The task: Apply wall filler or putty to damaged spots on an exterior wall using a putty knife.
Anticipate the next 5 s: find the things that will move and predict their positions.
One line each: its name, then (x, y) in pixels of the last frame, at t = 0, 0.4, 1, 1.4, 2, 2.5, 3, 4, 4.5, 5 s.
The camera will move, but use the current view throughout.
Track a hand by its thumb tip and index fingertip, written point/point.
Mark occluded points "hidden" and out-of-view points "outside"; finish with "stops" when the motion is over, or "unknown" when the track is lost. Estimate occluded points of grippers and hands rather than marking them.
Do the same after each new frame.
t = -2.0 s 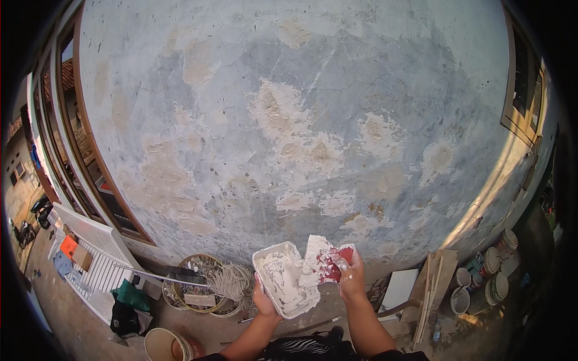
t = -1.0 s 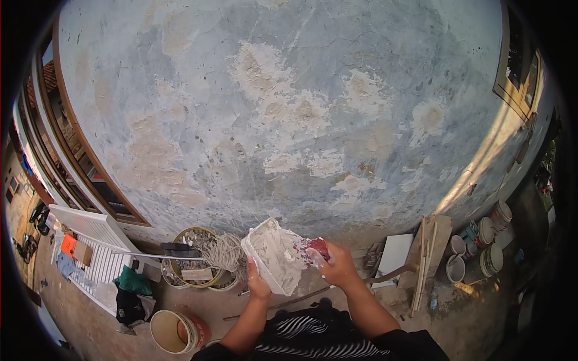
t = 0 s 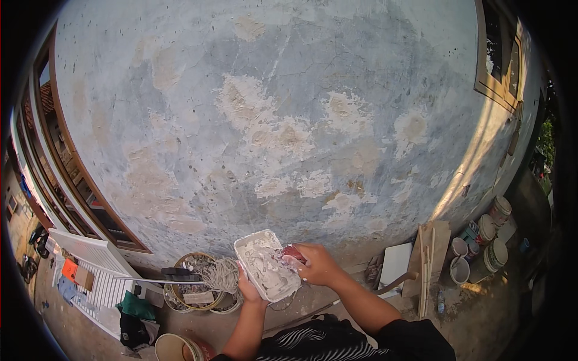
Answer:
white rectangular putty tray: (267, 265) (269, 266) (269, 250) (261, 236) (267, 228) (266, 229) (257, 229) (254, 219) (251, 220) (258, 217)
red putty knife: (287, 258) (297, 248) (323, 184) (320, 173) (325, 169) (319, 167) (310, 171) (317, 180) (316, 170) (311, 176)
left hand: (237, 261)/(257, 247) (240, 260)/(259, 248) (248, 247)/(264, 231) (241, 235)/(254, 221) (246, 228)/(258, 214) (246, 228)/(258, 213) (238, 227)/(249, 214) (234, 212)/(249, 203) (231, 212)/(248, 203) (235, 208)/(253, 200)
right hand: (286, 262)/(284, 254) (296, 252)/(299, 248) (328, 181)/(334, 176) (325, 174)/(329, 168) (324, 171)/(328, 165) (322, 169)/(326, 164) (316, 173)/(320, 167) (323, 177)/(328, 175) (321, 170)/(326, 165) (318, 173)/(322, 167)

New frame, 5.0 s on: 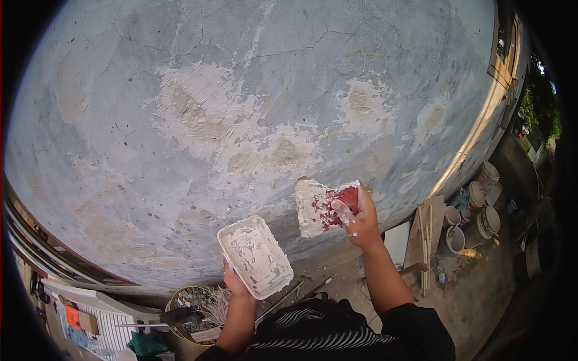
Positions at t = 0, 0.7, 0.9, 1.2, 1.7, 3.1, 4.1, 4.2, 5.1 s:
white rectangular putty tray: (256, 257) (259, 261) (259, 262) (250, 265) (239, 267) (230, 274) (232, 276) (233, 276) (228, 274)
red putty knife: (325, 207) (293, 252) (301, 246) (327, 214) (330, 197) (331, 194) (333, 194) (333, 192) (284, 220)
left hand: (223, 253)/(244, 235) (230, 265)/(246, 245) (229, 265)/(245, 246) (219, 267)/(235, 249) (209, 271)/(225, 251) (202, 274)/(214, 258) unknown
right hand: (334, 202)/(338, 192) (300, 245)/(303, 238) (311, 239)/(312, 231) (334, 216)/(335, 206) (326, 207)/(334, 200) (322, 204)/(333, 198) (334, 198)/(339, 195) (331, 196)/(337, 193) (283, 226)/(292, 224)

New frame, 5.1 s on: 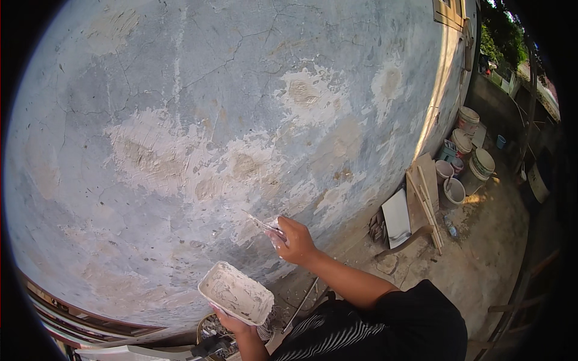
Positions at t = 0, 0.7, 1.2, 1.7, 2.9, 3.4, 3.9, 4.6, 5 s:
white rectangular putty tray: (236, 293) (242, 302) (240, 302) hidden (242, 299) (241, 296) (245, 293) (261, 279) (255, 277)
red putty knife: (269, 228) (314, 186) (316, 179) (286, 164) (296, 170) (318, 178) (327, 180) (289, 253) (276, 252)
right hand: (270, 234)/(278, 230) (315, 185)/(328, 188) (320, 179)/(329, 180) (295, 164)/(291, 161) (303, 175)/(300, 169) (315, 179)/(322, 175) (325, 177)/(331, 177) (291, 253)/(292, 246) (279, 254)/(283, 249)

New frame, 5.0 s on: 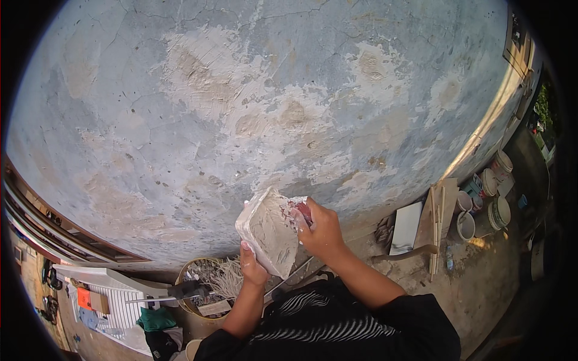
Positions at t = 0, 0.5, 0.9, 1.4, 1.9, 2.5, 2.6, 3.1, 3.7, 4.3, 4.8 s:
white rectangular putty tray: (261, 232) (254, 228) (250, 228) (245, 227) (253, 233) (259, 234) (261, 234) (260, 233) (273, 221) (278, 227) (280, 226)
red putty knife: (294, 212) (270, 237) (285, 213) (262, 232) (265, 237) (287, 225) (290, 222) (338, 174) (294, 213) (301, 214) (300, 224)
right hand: (295, 215)/(301, 211) (278, 241)/(277, 233) (286, 215)/(289, 207) (266, 236)/(267, 228) (262, 238)/(260, 232) (291, 216)/(288, 214) (296, 212)/(293, 209) (343, 177)/(348, 169) (295, 216)/(302, 203) (299, 220)/(306, 208) (299, 231)/(303, 222)

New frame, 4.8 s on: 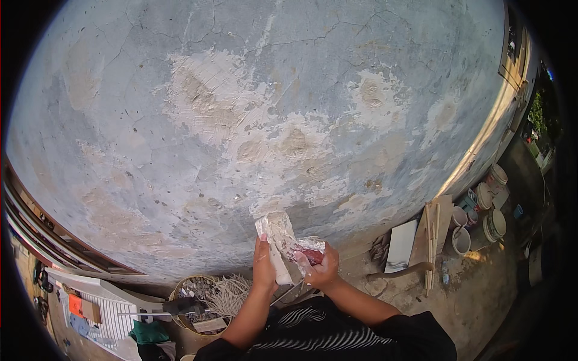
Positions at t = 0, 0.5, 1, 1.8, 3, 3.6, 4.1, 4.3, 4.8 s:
white rectangular putty tray: (277, 247) (281, 251) (261, 254) (232, 256) hidden (232, 269) (259, 269) (262, 271) (278, 277)
red putty knife: (298, 247) (315, 230) (341, 194) (309, 178) (333, 191) (333, 185) (339, 199) (326, 210) (314, 248)
right hand: (297, 253)/(300, 245) (321, 230)/(328, 220) (346, 197)/(355, 193) (298, 183)/(311, 180) (323, 203)/(331, 202) (330, 205)/(336, 200) (333, 207)/(338, 203) (331, 212)/(335, 201) (319, 246)/(319, 234)

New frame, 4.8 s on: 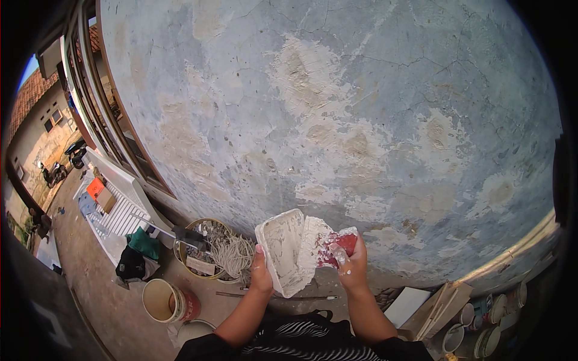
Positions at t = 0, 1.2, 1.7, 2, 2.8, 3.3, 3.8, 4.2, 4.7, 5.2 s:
white rectangular putty tray: (284, 253) (305, 255) (309, 261) (295, 261) (251, 280) (240, 287) (245, 290) (247, 291) (252, 302) (252, 309)
red putty knife: (328, 245) (331, 246) (325, 265) (318, 272) (289, 295) (264, 291) (263, 304) (258, 297) (266, 299) (258, 297)
left hand: (254, 245)/(276, 233) (285, 254)/(295, 236) (290, 255)/(303, 243) (268, 251)/(288, 243) (217, 266)/(246, 257) (206, 279)/(234, 265) (214, 277)/(241, 266) (213, 278)/(243, 269) (221, 278)/(253, 275) (225, 284)/(256, 282)
right hand: (333, 245)/(339, 236) (331, 247)/(338, 239) (321, 271)/(326, 264) (318, 276)/(325, 267) (293, 296)/(304, 291) (264, 296)/(274, 290) (263, 310)/(273, 299) (257, 302)/(266, 288) (263, 308)/(274, 298) (263, 301)/(274, 286)

